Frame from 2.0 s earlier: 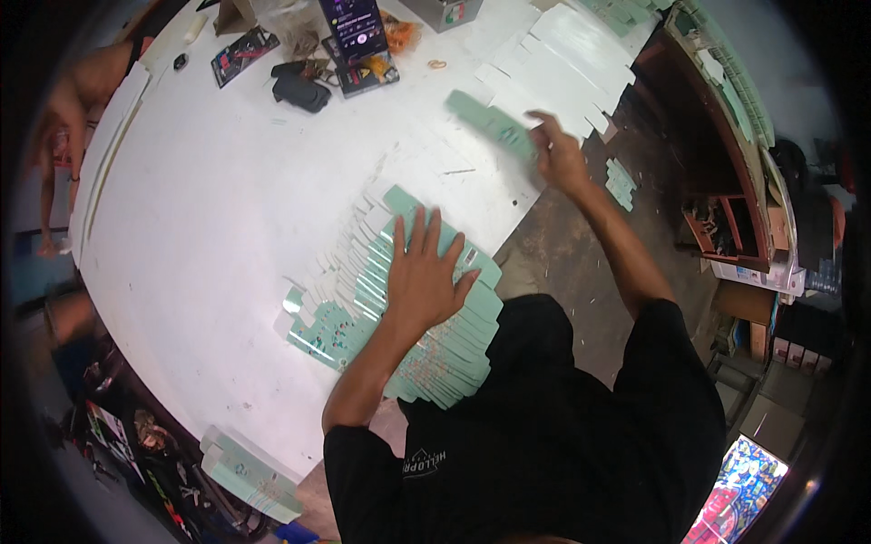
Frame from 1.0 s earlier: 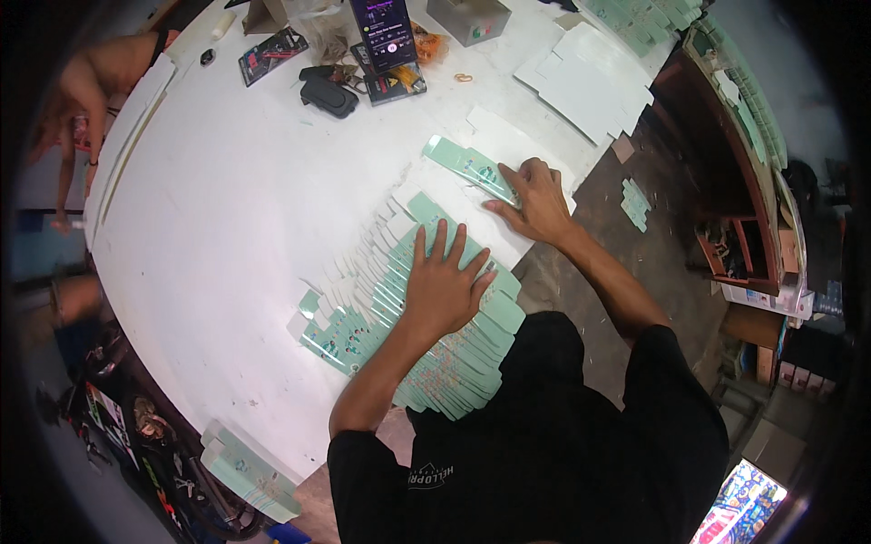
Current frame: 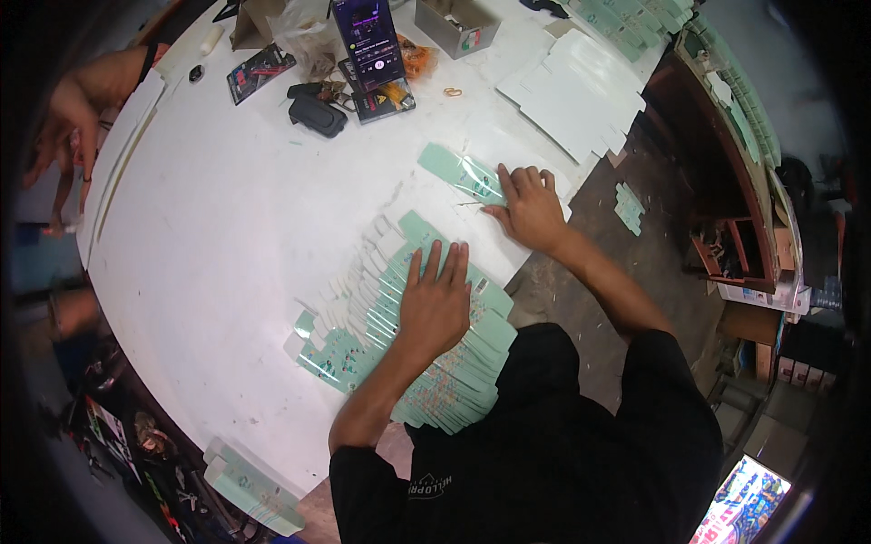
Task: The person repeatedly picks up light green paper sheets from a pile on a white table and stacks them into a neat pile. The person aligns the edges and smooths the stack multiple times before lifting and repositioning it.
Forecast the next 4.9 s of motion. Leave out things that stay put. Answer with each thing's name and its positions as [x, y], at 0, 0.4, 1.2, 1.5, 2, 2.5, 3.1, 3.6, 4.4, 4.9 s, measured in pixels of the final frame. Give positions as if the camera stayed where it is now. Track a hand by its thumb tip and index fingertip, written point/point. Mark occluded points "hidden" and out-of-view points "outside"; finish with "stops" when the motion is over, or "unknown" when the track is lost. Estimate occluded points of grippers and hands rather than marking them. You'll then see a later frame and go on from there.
light green carton sheet: [487, 184] [490, 203] hidden hidden hidden hidden hidden hidden hidden hidden
light green carton sheet: hidden hidden [487, 190] [462, 230] hidden hidden hidden hidden hidden hidden
light green carton sheet: hidden hidden hidden hidden [533, 135] [470, 273] hidden hidden hidden hidden
left hand: [470, 287]/[462, 247] [467, 283]/[460, 237] [475, 295]/[460, 263] [468, 295]/[480, 246] [495, 306]/[460, 261] [468, 302]/[475, 247] [476, 294]/[469, 261] [487, 311]/[469, 256] [480, 308]/[467, 247] [474, 292]/[478, 248]
right hand: [489, 209]/[502, 172] [487, 224]/[500, 184] [504, 199]/[500, 175] [477, 228]/[480, 214] [545, 149]/[551, 125] [477, 250]/[473, 245] [491, 212]/[492, 183] [549, 129]/[557, 101] [541, 143]/[544, 128] [496, 188]/[497, 179]

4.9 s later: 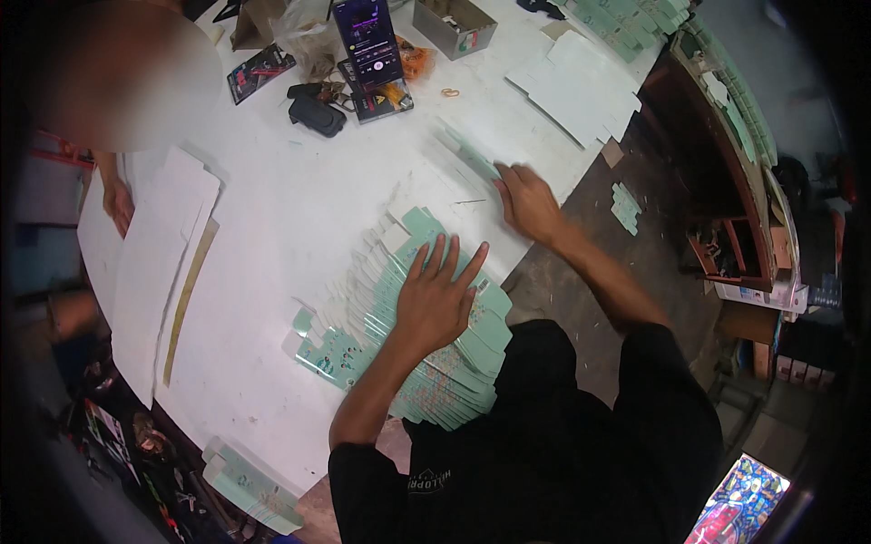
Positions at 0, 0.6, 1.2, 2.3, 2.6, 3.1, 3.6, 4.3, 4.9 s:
stack of light green folded carton sheets: [408, 330] [408, 324] [410, 324] [409, 328] [419, 322] [426, 310] [424, 310] [405, 332] [400, 337]
pile of white-backed flat carton sheets: [576, 90] [576, 90] [576, 90] [576, 90] [576, 90] [567, 94] [553, 107] stops
left hand: [473, 290]/[476, 247] [498, 317]/[464, 247] [489, 296]/[465, 251] [471, 282]/[458, 243] [481, 276]/[462, 231] [478, 279]/[455, 235] [473, 278]/[460, 233] [453, 270]/[447, 232] [480, 299]/[451, 241]
right hand: [494, 188]/[496, 179] [587, 176]/[523, 172] [609, 195]/[535, 192] [482, 294]/[479, 280] [506, 251]/[506, 229] [576, 88]/[596, 43] [559, 104]/[574, 49] [483, 217]/[491, 186] [491, 230]/[486, 205]

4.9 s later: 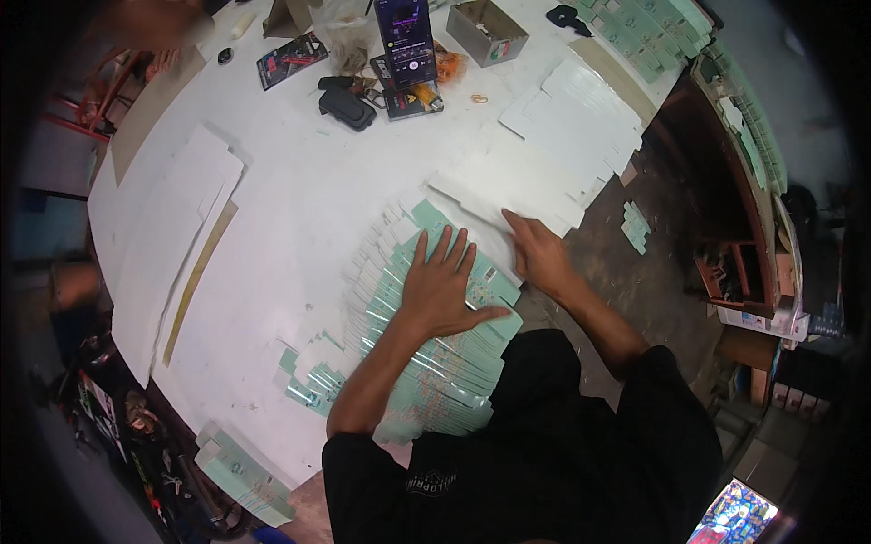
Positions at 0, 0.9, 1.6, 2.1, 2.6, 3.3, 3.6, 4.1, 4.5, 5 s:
light green carton sheet: hidden hidden [531, 165] [499, 205] [474, 257] hidden hidden hidden hidden hidden
light green carton sheet: hidden hidden hidden hidden hidden hidden hidden [529, 174] [498, 190] [472, 256]
left hand: [494, 299]/[468, 241] [501, 310]/[470, 241] [503, 296]/[498, 253] [486, 280]/[479, 245] [459, 291]/[477, 235] [501, 282]/[472, 221] [497, 281]/[476, 223] [482, 267]/[468, 232] [482, 265]/[465, 235] [466, 274]/[480, 229]
right hand: [507, 233]/[505, 207] [522, 199]/[519, 172] [550, 199]/[541, 169] [518, 220]/[516, 199] [518, 201]/[518, 187] [482, 245]/[466, 224] [478, 250]/[458, 238] [525, 209]/[518, 183] [520, 210]/[516, 184] [486, 239]/[481, 234]

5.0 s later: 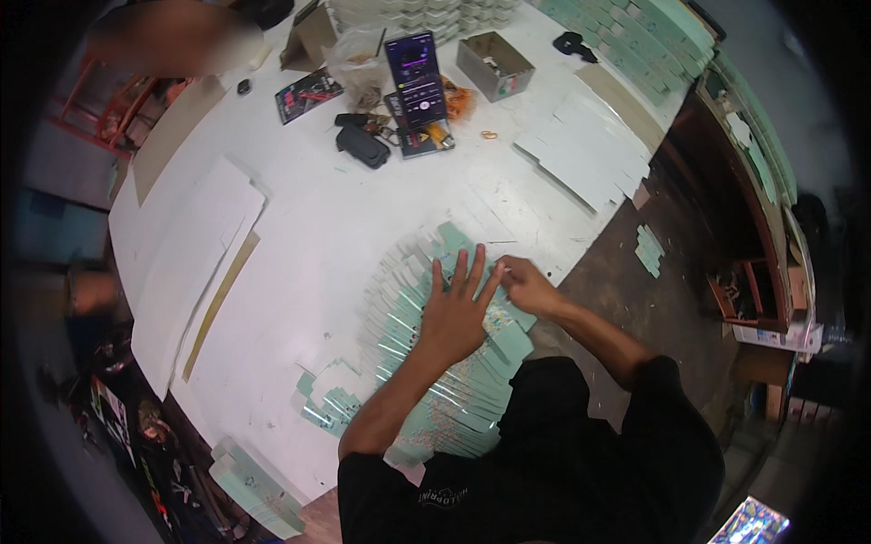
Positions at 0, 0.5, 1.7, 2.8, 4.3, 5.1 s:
left hand: [477, 310]/[490, 267] [499, 318]/[484, 284] [503, 321]/[505, 293] [489, 319]/[494, 269] [512, 352]/[485, 278] [501, 311]/[487, 279]
right hand: [497, 275]/[492, 271] [536, 232]/[534, 203] [521, 246]/[522, 223] [508, 252]/[506, 236] [570, 195]/[571, 164] [508, 257]/[516, 223]

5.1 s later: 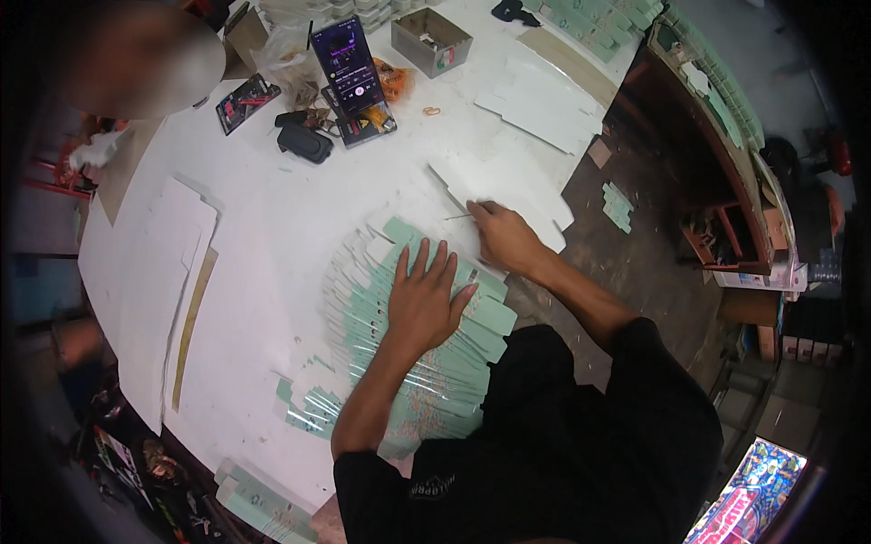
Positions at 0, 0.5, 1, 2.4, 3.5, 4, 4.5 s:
light green carton sheet: [504, 201] [484, 200] [455, 273] hidden hidden hidden hidden
left hand: [467, 287]/[450, 256] [460, 286]/[453, 252] [479, 320]/[455, 256] [466, 293]/[455, 236] [467, 282]/[457, 254] [470, 287]/[448, 249] [464, 288]/[439, 242]
right hand: [469, 231]/[473, 195] [480, 223]/[483, 190] [536, 139]/[536, 116] [463, 237]/[458, 230] [542, 268]/[538, 280] [455, 241]/[438, 217] [498, 232]/[458, 200]

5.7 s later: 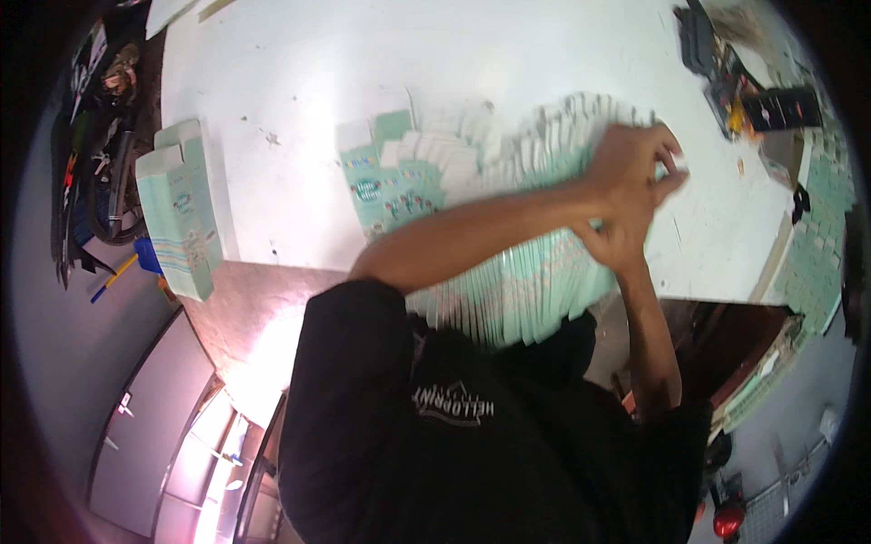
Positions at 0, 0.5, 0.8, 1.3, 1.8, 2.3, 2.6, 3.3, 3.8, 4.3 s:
stack of light green folded carton sheets: [504, 228] [510, 224] [513, 236] [520, 231] [518, 225] [514, 218] [513, 223] [585, 202] [577, 168] [581, 160]
left hand: [680, 190]/[674, 160] [587, 138]/[581, 52] [434, 160]/[355, 119] [513, 242]/[460, 181] [505, 220]/[443, 148] [421, 173]/[350, 137] [373, 184]/[296, 160] [613, 254]/[532, 137] [580, 214]/[516, 113] [566, 209]/[541, 102]
right hand: [571, 219]/[600, 169] [555, 201]/[618, 132] [560, 194]/[624, 130] [554, 198]/[619, 133] [554, 192]/[619, 130] [559, 191]/[621, 129] [559, 190]/[622, 127] [674, 191]/[645, 127] [667, 201]/[640, 134] [656, 198]/[639, 140]

